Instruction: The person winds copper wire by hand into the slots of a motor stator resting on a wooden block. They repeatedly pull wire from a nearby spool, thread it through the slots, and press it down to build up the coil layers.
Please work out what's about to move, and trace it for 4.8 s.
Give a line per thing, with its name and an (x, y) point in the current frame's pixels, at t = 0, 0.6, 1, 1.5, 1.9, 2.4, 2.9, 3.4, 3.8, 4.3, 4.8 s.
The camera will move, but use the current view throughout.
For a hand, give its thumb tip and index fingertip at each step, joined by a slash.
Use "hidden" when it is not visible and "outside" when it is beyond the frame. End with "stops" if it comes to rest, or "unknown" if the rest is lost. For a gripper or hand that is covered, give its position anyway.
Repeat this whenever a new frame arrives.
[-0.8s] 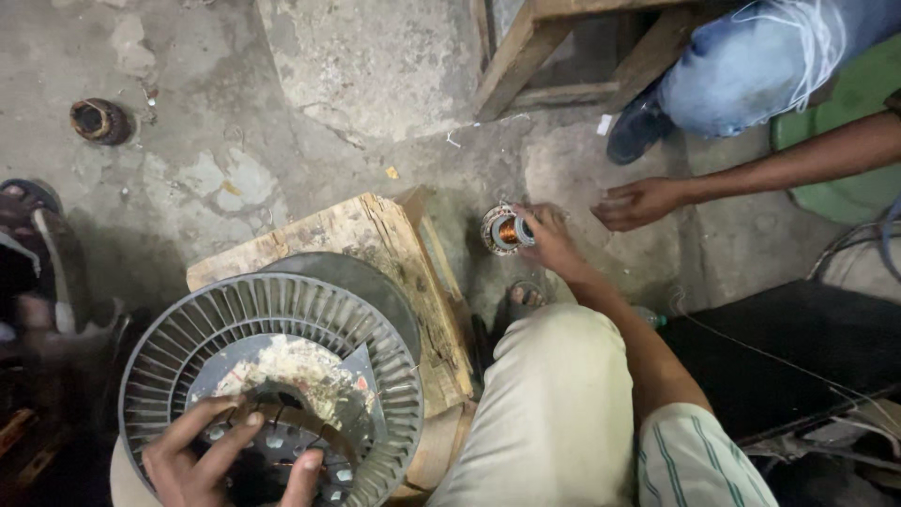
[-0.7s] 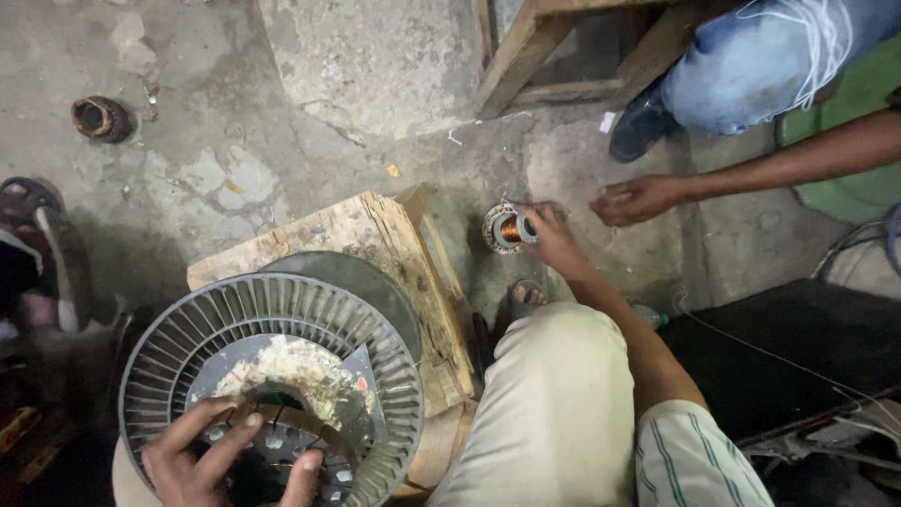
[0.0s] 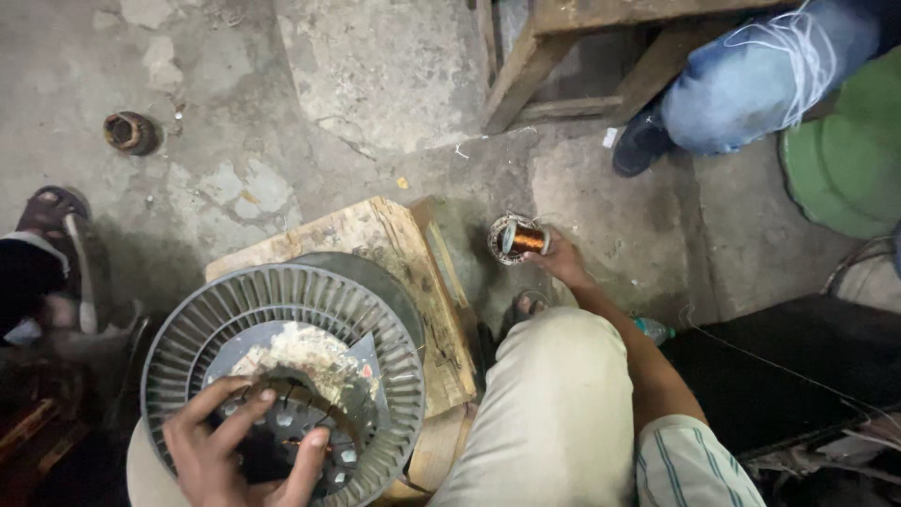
dark slotted motor stator: (286, 430) (285, 428) (287, 427) (328, 421) (297, 461) (300, 447) (300, 444) (302, 432) (306, 431) (330, 393) (337, 391)
left hand: (321, 427)/(265, 396) (316, 421)/(256, 390) (317, 415)/(262, 384) (345, 406)/(289, 376) (327, 445)/(263, 414) (328, 432)/(270, 401) (328, 428)/(266, 399) (334, 418)/(272, 386) (337, 412)/(272, 385) (353, 377)/(298, 343) (357, 371)/(304, 338)
right hand: (521, 252)/(530, 220) (513, 254)/(534, 209) (545, 248)/(557, 211) (461, 386)/(445, 345) (390, 375)/(382, 358) (406, 421)/(398, 410) (413, 393)/(409, 379) (405, 423)/(401, 415) (406, 417)/(401, 410) (409, 377)/(409, 363) (411, 365)/(412, 347)

